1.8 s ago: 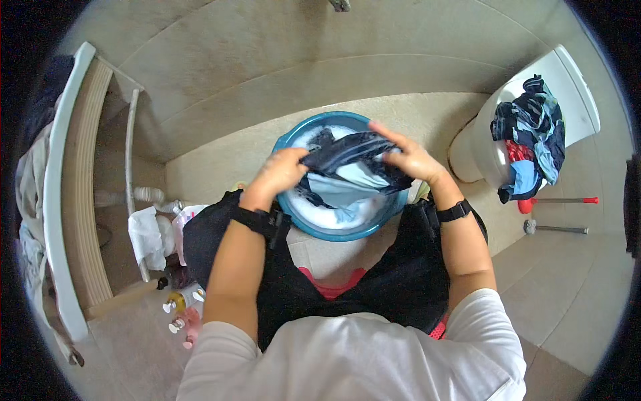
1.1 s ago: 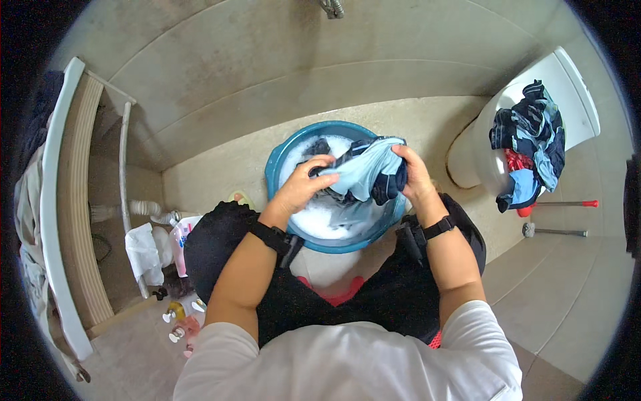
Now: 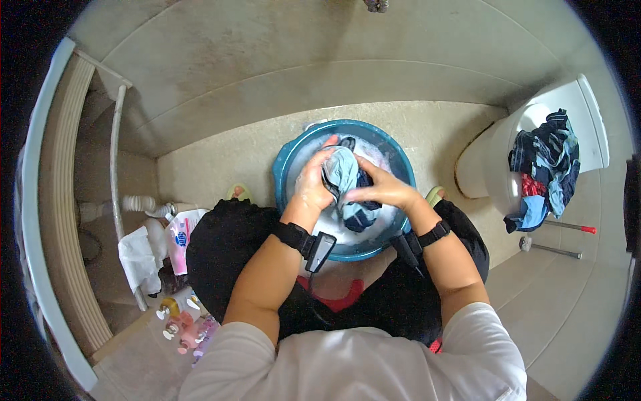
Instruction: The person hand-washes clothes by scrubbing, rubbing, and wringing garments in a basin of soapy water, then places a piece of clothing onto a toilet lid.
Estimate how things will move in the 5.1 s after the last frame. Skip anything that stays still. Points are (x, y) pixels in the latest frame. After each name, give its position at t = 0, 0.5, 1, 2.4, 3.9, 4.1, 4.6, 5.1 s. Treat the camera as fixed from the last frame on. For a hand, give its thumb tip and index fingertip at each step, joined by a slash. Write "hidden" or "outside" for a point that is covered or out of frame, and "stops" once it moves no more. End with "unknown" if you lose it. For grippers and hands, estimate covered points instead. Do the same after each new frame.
light blue and navy garment: (349, 185) (370, 176) (340, 230) (353, 195) (363, 191) (362, 191) (361, 191) (351, 227)
left hand: (330, 146)/(339, 137) (348, 154)/(355, 150) (324, 170)/(339, 170) (355, 176)/(360, 168) (356, 170)/(356, 170) (357, 177)/(359, 170) (361, 173)/(364, 175) (357, 162)/(369, 167)
right hand: (352, 186)/(349, 154) (391, 147)/(386, 136) (332, 166)/(336, 169) (371, 184)/(369, 166) (385, 169)/(382, 166) (385, 160)/(383, 160) (379, 148)/(379, 155) (354, 155)/(355, 165)

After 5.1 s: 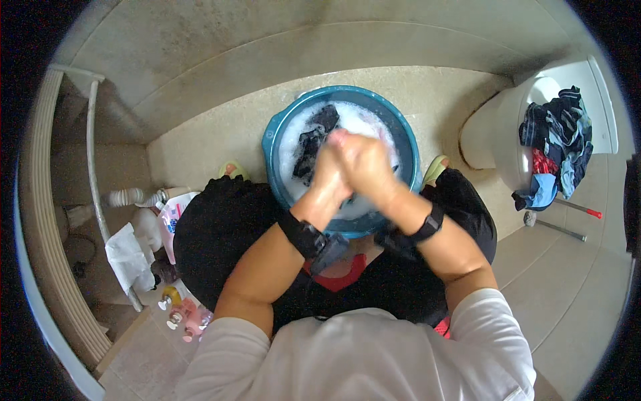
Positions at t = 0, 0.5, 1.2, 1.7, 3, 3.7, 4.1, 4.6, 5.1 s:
light blue and navy garment: (351, 204) (356, 205) (365, 146) (362, 172) (358, 159) (364, 154) (372, 176) (373, 177) (366, 182)
left hand: (356, 131)/(369, 137) (362, 138)/(374, 143) (359, 140)/(375, 148) (357, 131)/(371, 137) (343, 119)/(345, 121) (356, 115)/(367, 124) (358, 130)/(370, 146) (364, 136)/(378, 148) (359, 137)/(372, 147)
right hand: (351, 124)/(353, 135) (351, 131)/(357, 144) (346, 141)/(356, 148) (368, 109)/(369, 126) (380, 134)/(375, 130) (369, 114)/(369, 125) (358, 135)/(354, 136) (365, 121)/(364, 137) (357, 129)/(360, 145)

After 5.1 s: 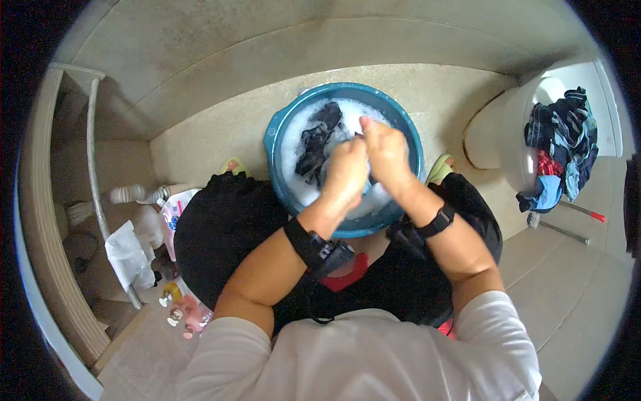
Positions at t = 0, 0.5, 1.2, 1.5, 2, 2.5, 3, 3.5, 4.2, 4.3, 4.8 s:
light blue and navy garment: (368, 180) (351, 200) (336, 169) (369, 175) (360, 168) (368, 152) (372, 151) (361, 152) (358, 152) (350, 190) (368, 186)
left hand: (361, 134)/(375, 144) (360, 134)/(368, 147) (371, 138)/(381, 152) (369, 128)/(378, 138) (361, 140)/(364, 142) (363, 147)/(357, 138) (372, 144)/(376, 137) (352, 113)/(365, 117) (352, 105)/(364, 117) (349, 108)/(363, 120) (351, 119)/(369, 132)
right hand: (359, 126)/(362, 142) (356, 135)/(358, 145) (364, 133)/(365, 131) (372, 113)/(374, 133) (383, 161)/(371, 156) (401, 125)/(394, 129) (391, 109)/(385, 114) (378, 126)/(369, 115) (361, 108)/(364, 123) (345, 122)/(355, 133) (352, 123)/(352, 134)

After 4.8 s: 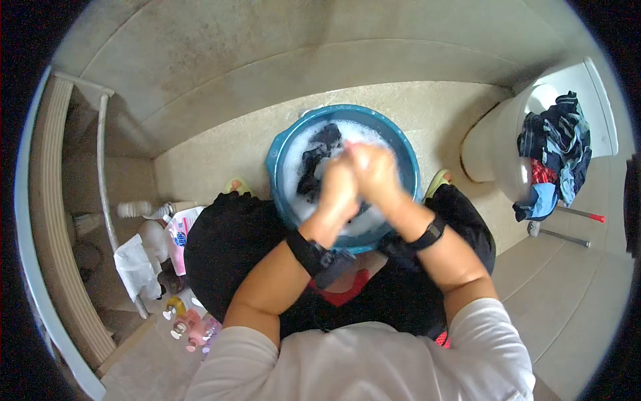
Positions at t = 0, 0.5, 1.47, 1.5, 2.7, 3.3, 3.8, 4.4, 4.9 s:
light blue and navy garment: (362, 206) (329, 180) (365, 195) (363, 197) (340, 191) (351, 177) (368, 189) (369, 178) (374, 166)
left hand: (344, 143)/(360, 154) (352, 147)/(369, 162) (361, 154)/(376, 168) (361, 156)/(374, 171) (319, 157)/(348, 168) (368, 196)/(371, 174) (354, 187)/(350, 162) (325, 156)/(330, 141) (289, 151)/(297, 131)
right hand: (344, 147)/(345, 157) (353, 144)/(353, 151) (360, 140)/(364, 156) (359, 141)/(364, 158) (370, 220)/(364, 211) (361, 188)/(376, 168) (390, 185)/(388, 170) (428, 152)/(429, 143) (466, 134)/(464, 108)

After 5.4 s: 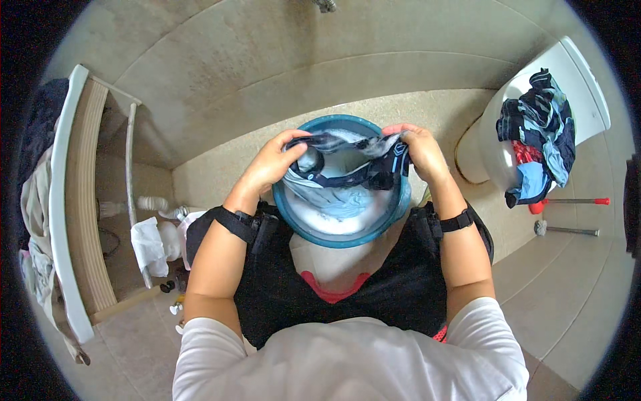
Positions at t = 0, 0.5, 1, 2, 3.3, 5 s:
light blue and navy garment: (346, 172) (331, 161) (325, 167) (320, 173) (327, 182) (351, 171)
left hand: (306, 142)/(309, 134) (288, 118)/(291, 130) (302, 113)/(315, 123) (319, 132)/(336, 142) (323, 140)/(336, 145) (314, 130)/(346, 149)
right hand: (402, 137)/(386, 128) (382, 137)/(377, 134) (351, 162)/(358, 154) (315, 165)/(315, 158) (311, 162)/(318, 163) (330, 199)/(331, 181)

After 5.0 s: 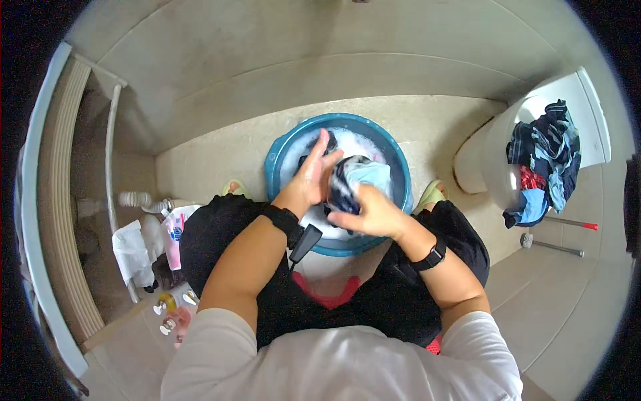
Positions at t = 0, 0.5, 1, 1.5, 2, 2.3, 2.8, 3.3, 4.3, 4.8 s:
light blue and navy garment: (359, 180) (345, 182) (356, 189) (336, 177) (364, 199) (361, 186) (329, 173) (362, 173) (349, 155) (343, 158)
left hand: (321, 131)/(352, 153) (335, 142)/(346, 151) (364, 162)/(369, 160) (332, 138)/(346, 143) (354, 153)/(371, 158) (354, 140)/(366, 143) (335, 159)/(347, 164) (363, 162)/(358, 152) (293, 123)/(297, 112) (289, 120)/(291, 118)
right hand: (338, 212)/(338, 191) (360, 180)/(346, 156) (366, 144)/(363, 157) (327, 163)/(332, 158) (354, 149)/(354, 155) (362, 140)/(355, 130) (327, 163)/(333, 166) (382, 132)/(374, 127) (440, 120)/(432, 107) (419, 159)/(423, 139)

